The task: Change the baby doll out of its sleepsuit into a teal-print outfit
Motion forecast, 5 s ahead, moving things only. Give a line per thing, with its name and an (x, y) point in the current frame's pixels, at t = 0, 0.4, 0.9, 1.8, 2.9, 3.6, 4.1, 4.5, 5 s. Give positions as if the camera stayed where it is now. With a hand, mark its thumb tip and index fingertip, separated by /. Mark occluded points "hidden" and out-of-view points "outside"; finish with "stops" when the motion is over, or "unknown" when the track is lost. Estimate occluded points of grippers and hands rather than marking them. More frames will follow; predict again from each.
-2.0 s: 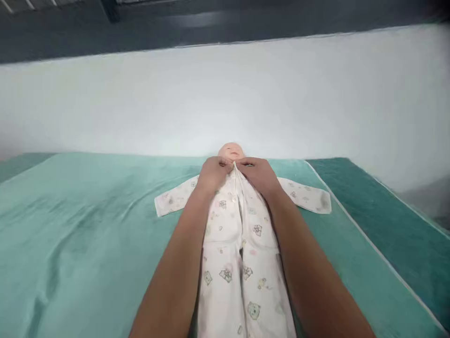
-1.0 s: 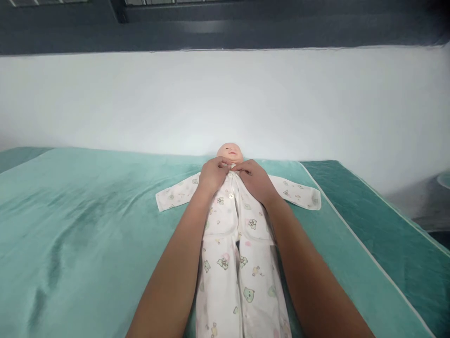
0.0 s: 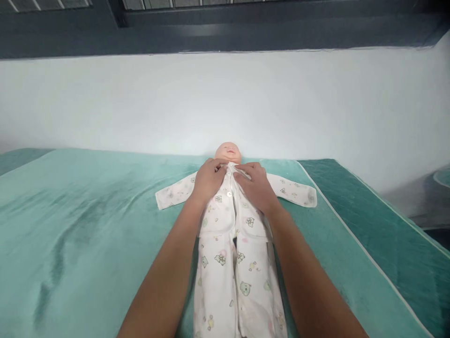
left hand: (225, 168)/(230, 165) (232, 178)/(232, 180) (231, 175)/(229, 178) (234, 176)/(228, 178) (229, 180)/(230, 177) (232, 200)/(229, 203) (233, 193)/(232, 198) stops
right hand: (238, 174)/(235, 169) (238, 180)/(241, 185) (236, 179)/(238, 184) (232, 180)/(234, 177) (234, 189)/(233, 181) (246, 200)/(249, 205) (235, 191)/(238, 199) stops

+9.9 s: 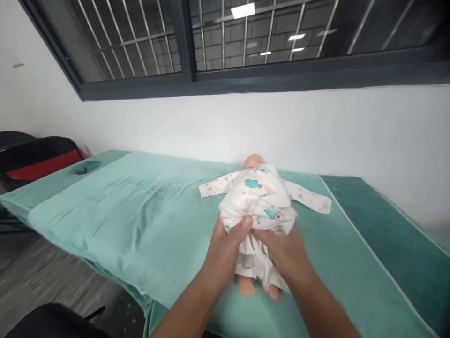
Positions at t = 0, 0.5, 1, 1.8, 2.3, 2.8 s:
white bear-print pajama top: (292, 191) (292, 191) (292, 191) (256, 180) stops
white teal-print outfit: (257, 211) (341, 232) (368, 253) stops
left hand: (246, 220)/(245, 202) (227, 232)/(229, 227) (237, 190)/(241, 188) (253, 168)/(262, 166) stops
right hand: (246, 223)/(266, 185) (340, 246)/(354, 230) (303, 216)/(312, 196) (260, 170)/(257, 165) (261, 172)/(259, 166) (264, 175)/(260, 169)

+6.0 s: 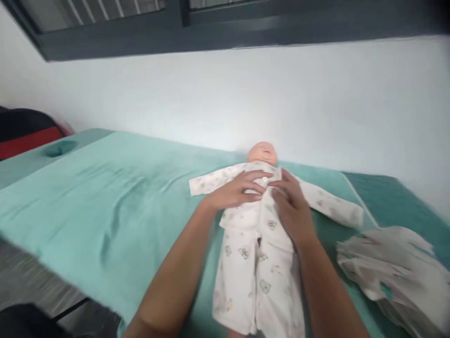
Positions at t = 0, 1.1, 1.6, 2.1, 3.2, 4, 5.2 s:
baby doll: (262, 154) (262, 154) (262, 154) (262, 154) (262, 154) (287, 151) (269, 155)
white bear-print pajama top: (260, 201) (254, 193) (300, 207) (300, 215) (228, 196) (234, 199) (226, 204)
left hand: (265, 199)/(273, 202) (253, 180)/(246, 183) (209, 171)/(208, 167) (234, 170)/(237, 166) (219, 171)/(222, 169) (211, 179)/(217, 169) (225, 178)/(225, 172)
right hand: (278, 192)/(274, 188) (298, 194)/(301, 195) (319, 199)/(315, 195) (295, 181)/(284, 174) (228, 181)/(232, 177) (250, 169)/(247, 165) (299, 184)/(297, 175)

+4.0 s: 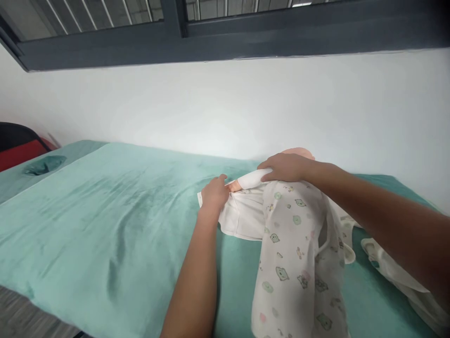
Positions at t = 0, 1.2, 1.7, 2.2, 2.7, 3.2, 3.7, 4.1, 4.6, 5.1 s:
baby doll: (297, 156) (278, 161) (278, 161) (275, 159) (270, 158) (261, 152) (259, 155) (270, 159) stops
white bear-print pajama top: (246, 208) (240, 214) (326, 223) (327, 220) (319, 218) (316, 212) (322, 216) (340, 216) stops
white bear-print pajama pants: (299, 255) (299, 255) (299, 255) (299, 255) (299, 255) (299, 255) (299, 255) (299, 255) (286, 247) (288, 251)
left hand: (222, 190)/(227, 178) (237, 187)/(236, 181) (278, 178)/(287, 173) (314, 197)/(315, 195) (311, 197)/(313, 193) (306, 181)/(309, 179) (305, 185)/(310, 181) (286, 171)/(286, 172) (277, 180)/(269, 174) (273, 177)/(273, 180)
right hand: (264, 177)/(259, 173) (314, 189)/(309, 180) (329, 189)/(323, 188) (329, 189)/(322, 188) (332, 191)/(326, 190) (339, 188)/(332, 187) (360, 191)/(357, 180) (312, 185)/(303, 176) (293, 187)/(288, 174) (276, 179)/(277, 180)

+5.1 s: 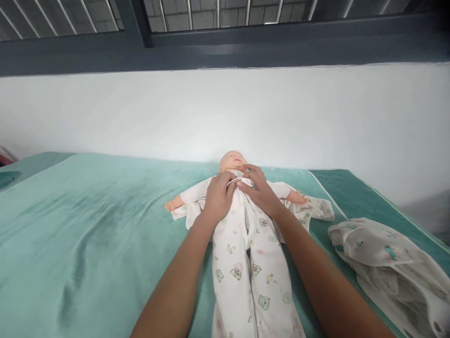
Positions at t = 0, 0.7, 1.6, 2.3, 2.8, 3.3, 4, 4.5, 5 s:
baby doll: (233, 162) (233, 162) (233, 162) (241, 162) stops
white bear-print pajama pants: (250, 252) (250, 268) (251, 282) (246, 253) (248, 264) (248, 273) (254, 284) (253, 290) (260, 315)
left hand: (236, 181)/(236, 184) (234, 184)/(230, 190) (225, 224)/(221, 218) (228, 204)/(225, 202) (238, 247)/(225, 234) (232, 244)/(226, 234) outside/(231, 280) outside/(236, 285) outside/(242, 304)
right hand: (238, 183)/(241, 184) (267, 205)/(278, 215) (272, 223)/(287, 239) (255, 222)/(264, 215) (261, 222)/(268, 219) (265, 266)/(274, 268) (265, 260)/(265, 253) (271, 324)/(271, 291) outside/(274, 322)

